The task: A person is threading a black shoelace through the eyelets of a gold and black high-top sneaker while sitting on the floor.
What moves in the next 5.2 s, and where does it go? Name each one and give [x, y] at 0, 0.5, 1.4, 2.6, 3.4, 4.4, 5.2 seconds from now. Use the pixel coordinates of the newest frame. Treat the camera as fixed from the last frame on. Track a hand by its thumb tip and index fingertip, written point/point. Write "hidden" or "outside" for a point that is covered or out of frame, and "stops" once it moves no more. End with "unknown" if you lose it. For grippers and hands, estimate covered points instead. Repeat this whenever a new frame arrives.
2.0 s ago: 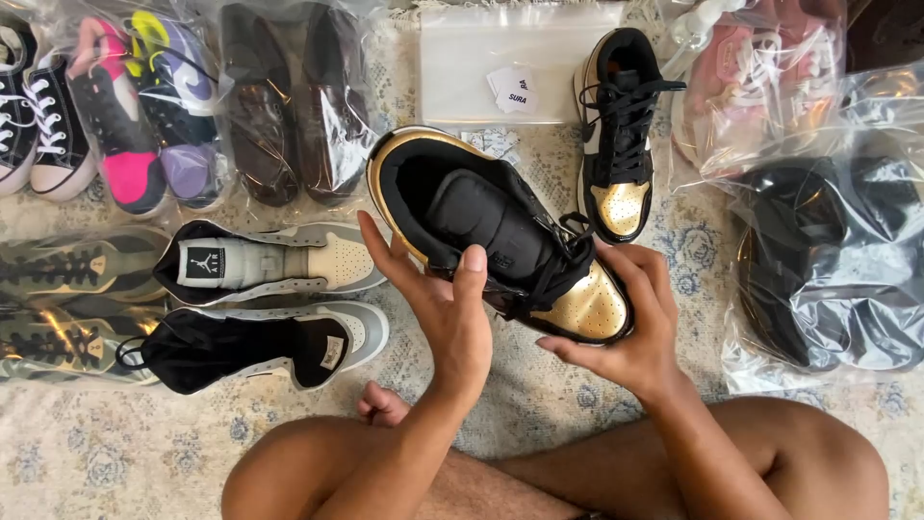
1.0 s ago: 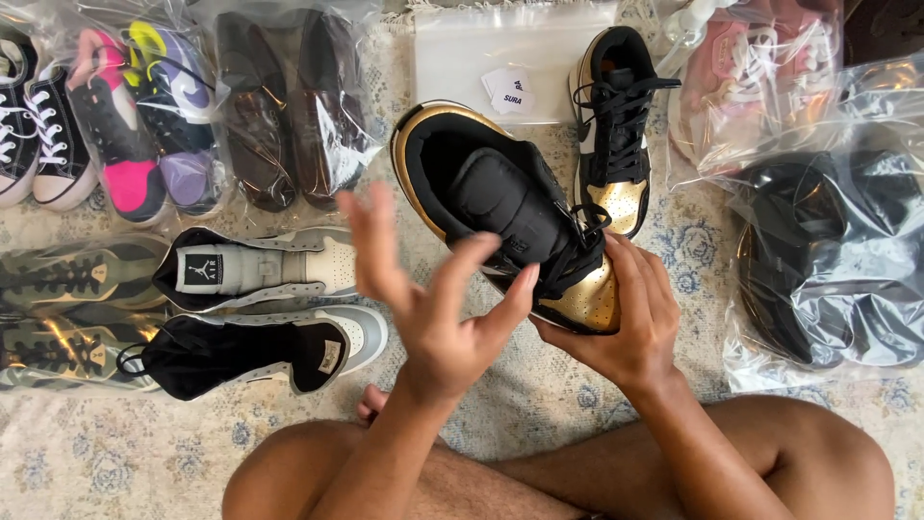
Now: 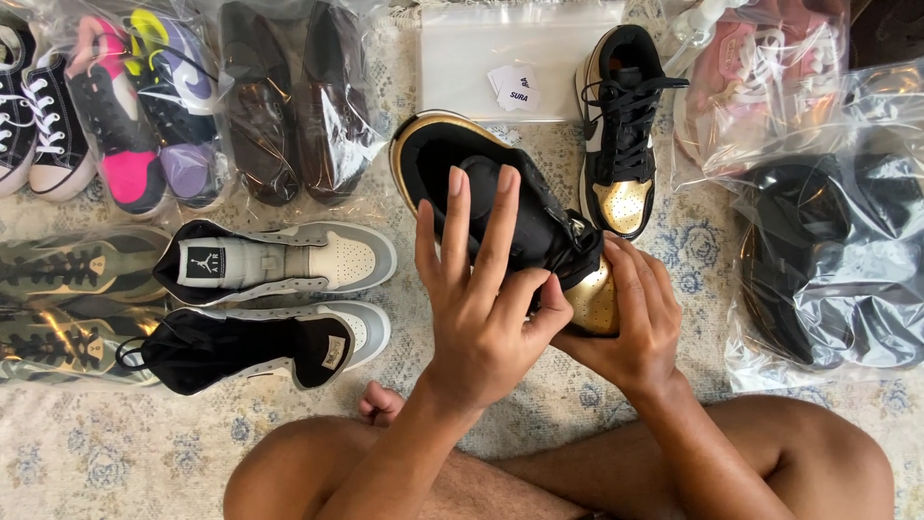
gold and black sneaker: [513, 224] [534, 213] [496, 219] [471, 210] [469, 211] [463, 207] [507, 232]
black shoelace: [575, 260] [562, 281] [554, 266] [593, 279] [598, 270] [593, 258] [614, 260]
left hand: [552, 273]/[543, 283] [541, 313]/[528, 315] [425, 236]/[471, 192] [416, 219]/[448, 185] [424, 225]/[422, 168] [410, 224]/[409, 176] [461, 249]/[473, 188]
right hand: [550, 307]/[608, 244] [554, 300]/[627, 231] [519, 331]/[601, 253] [652, 271]/[646, 243] [677, 264]/[667, 254] [664, 253]/[668, 224] [693, 254]/[683, 185]

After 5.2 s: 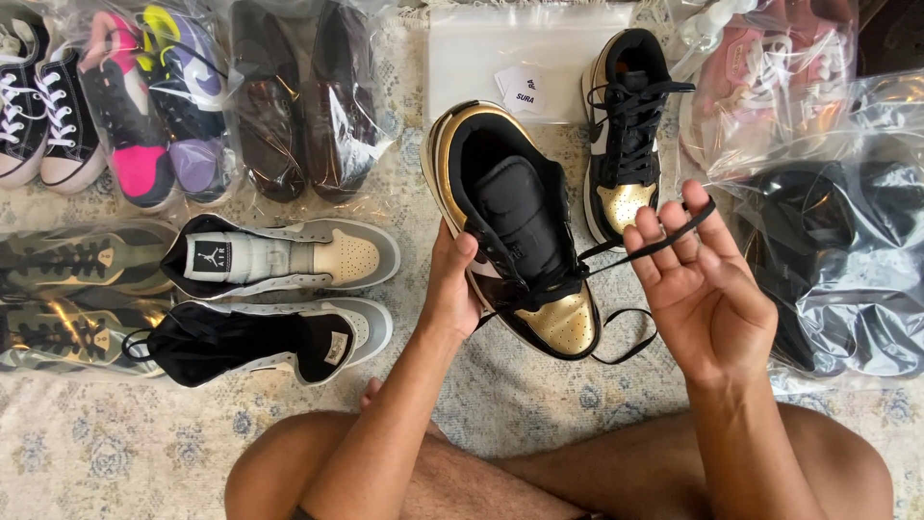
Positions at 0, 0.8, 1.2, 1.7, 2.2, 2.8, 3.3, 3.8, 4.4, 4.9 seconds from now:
gold and black sneaker: [515, 231] [518, 233] [505, 226] [508, 229] [507, 231] [516, 233] [531, 247] [533, 251] [544, 264] [545, 266]
black shoelace: [621, 260] [612, 267] [598, 266] [602, 269] [604, 268] [571, 278] [584, 304] [585, 307] [585, 328] [590, 322]
left hand: [470, 247]/[482, 188] [463, 234]/[490, 193] [451, 216]/[460, 182] [456, 223]/[461, 182] [452, 226]/[462, 189] [474, 235]/[489, 189] [490, 253]/[507, 194] [490, 254]/[509, 201] [496, 251]/[523, 209] [498, 248]/[524, 211]
right hand: [701, 255]/[691, 187] [641, 267]/[657, 207] [640, 256]/[641, 231] [667, 237]/[650, 252] [688, 235]/[671, 244] [647, 263]/[655, 265] [594, 309]/[609, 295] [591, 315]/[611, 284] [593, 344]/[610, 329] [611, 332]/[608, 323]

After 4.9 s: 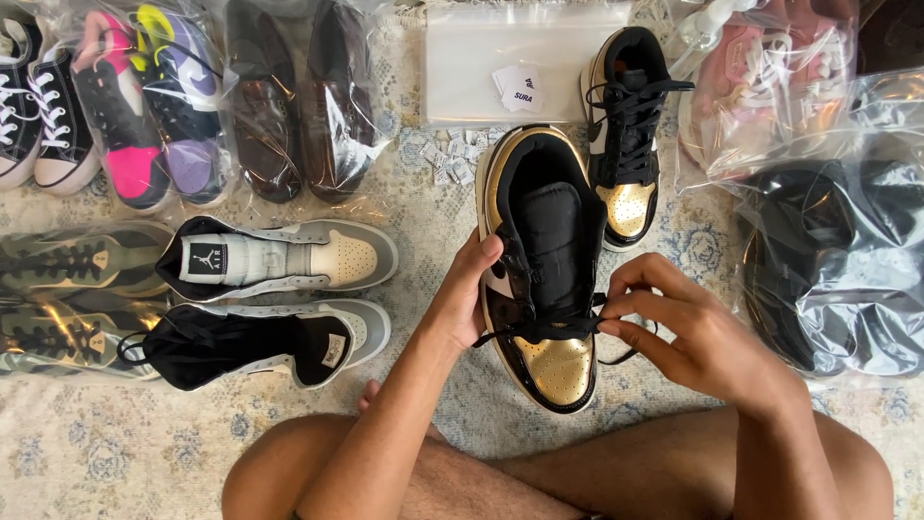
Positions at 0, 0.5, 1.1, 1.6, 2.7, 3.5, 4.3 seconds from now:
gold and black sneaker: [544, 267] [546, 279] [496, 230] [514, 238] [551, 229] [586, 202] [583, 209]
black shoelace: [589, 324] [603, 329] [541, 271] [541, 271] [550, 246] [524, 234] [546, 268]
left hand: [497, 249]/[523, 211] [497, 252]/[536, 220] [428, 188]/[476, 186] [425, 216]/[474, 184] [525, 252]/[514, 246] [443, 243]/[451, 251] [484, 230]/[484, 218]
right hand: [610, 334]/[608, 325] [624, 332]/[634, 324] [577, 299]/[602, 310] [556, 332]/[565, 257] [585, 314]/[582, 257] [628, 300]/[653, 233] [610, 307]/[630, 241]

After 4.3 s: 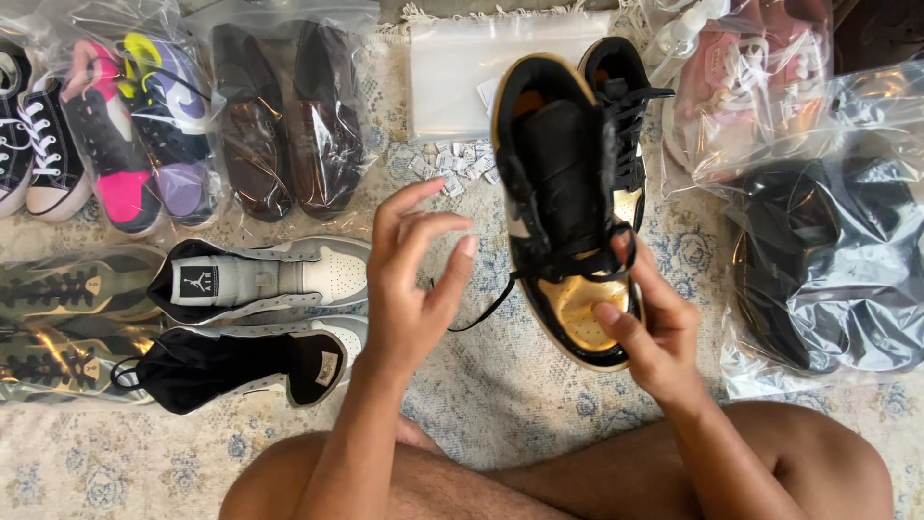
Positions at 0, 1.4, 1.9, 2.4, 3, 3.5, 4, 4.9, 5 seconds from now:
gold and black sneaker: [567, 212] [564, 215] [558, 220] [542, 233] [523, 253] stops
black shoelace: [534, 273] [544, 262] [526, 254] [563, 268] [550, 274] [547, 282] stops
left hand: [470, 238]/[469, 226] [525, 280]/[505, 278] [489, 260]/[480, 273] [541, 284]/[541, 262] [532, 274]/[527, 278] [526, 284]/[506, 283] [524, 285]/[517, 282] [522, 291]/[504, 291] [527, 284]/[510, 282]
right hand: [599, 309]/[615, 242] [609, 309]/[622, 237] [605, 300]/[620, 232] [569, 318]/[579, 250] [549, 330]/[546, 271] [550, 335]/[554, 274] [552, 332]/[555, 271] [558, 346]/[563, 267] [563, 344]/[569, 264]

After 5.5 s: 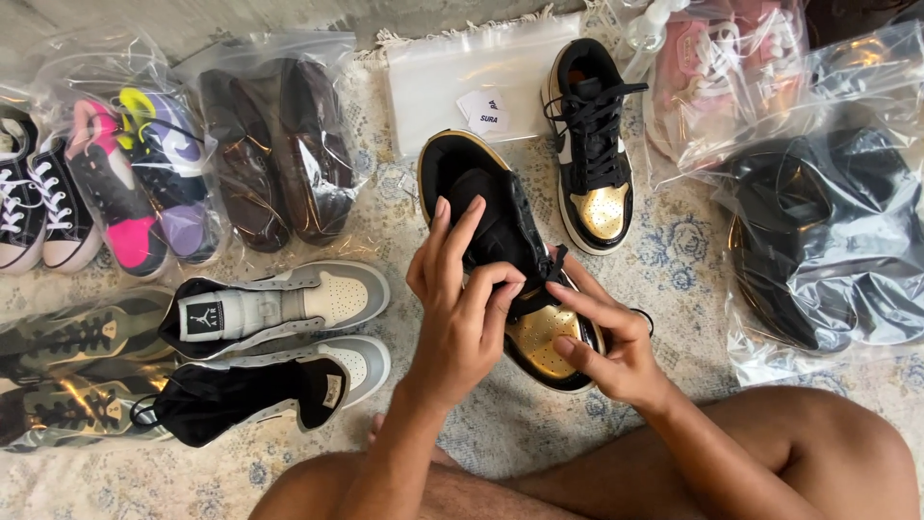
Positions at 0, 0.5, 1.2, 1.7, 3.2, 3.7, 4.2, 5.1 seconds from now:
gold and black sneaker: [511, 260] [514, 254] [520, 249] [498, 257] [525, 274] [531, 280] [530, 272] [524, 275]
black shoelace: [534, 292] [529, 294] [518, 293] [518, 293] [530, 319] stops
left hand: [523, 283]/[516, 281] [519, 284]/[505, 285] [512, 271]/[489, 262] [505, 271]/[431, 203] [533, 304]/[480, 215] [534, 304]/[488, 220] [536, 302]/[481, 216] [532, 292]/[472, 216]
right hand: [561, 349]/[548, 294] [567, 345]/[556, 286] [565, 335]/[569, 259] [563, 298]/[579, 236] [529, 343]/[512, 334] [536, 331]/[531, 329] [545, 323]/[541, 318] [540, 332]/[539, 319]

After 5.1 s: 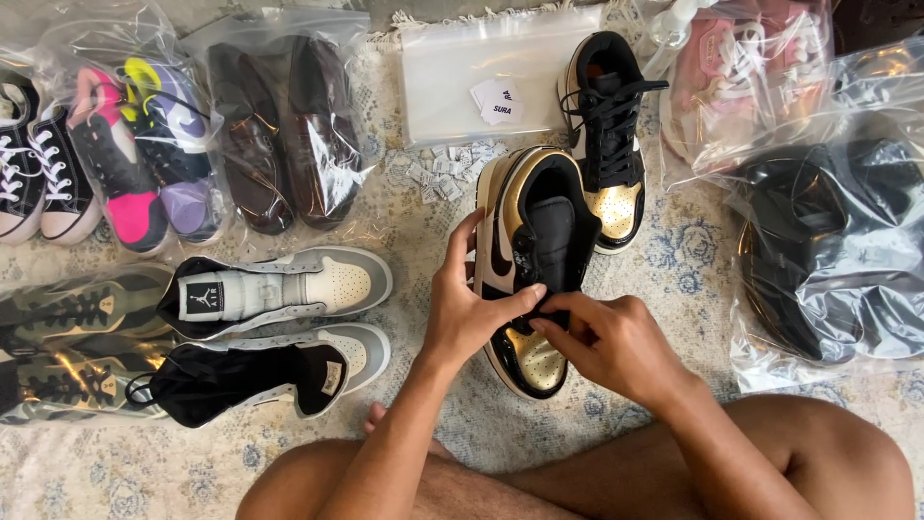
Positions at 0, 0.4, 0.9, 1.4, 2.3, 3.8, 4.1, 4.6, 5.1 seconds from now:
gold and black sneaker: [536, 269] [533, 268] [543, 271] [543, 269] [534, 269] [522, 263] [514, 277] stops
black shoelace: [541, 312] [544, 317] [547, 320] [548, 320] [527, 305] [548, 330] [639, 349] [627, 365] [584, 354]
left hand: [543, 287]/[485, 206] [536, 285]/[482, 204] [539, 297]/[497, 201] [533, 295]/[498, 202] [519, 321]/[509, 327] [539, 397]/[556, 393] [788, 516]/[785, 491] [591, 339]/[581, 347] [514, 300]/[522, 303]
right hand: [549, 327]/[549, 314] [569, 323]/[578, 287] [565, 318]/[583, 244] [565, 311]/[585, 232] [549, 297]/[572, 239] [526, 346]/[519, 334] [464, 395]/[474, 388] [485, 401]/[472, 373] [485, 403]/[497, 412]

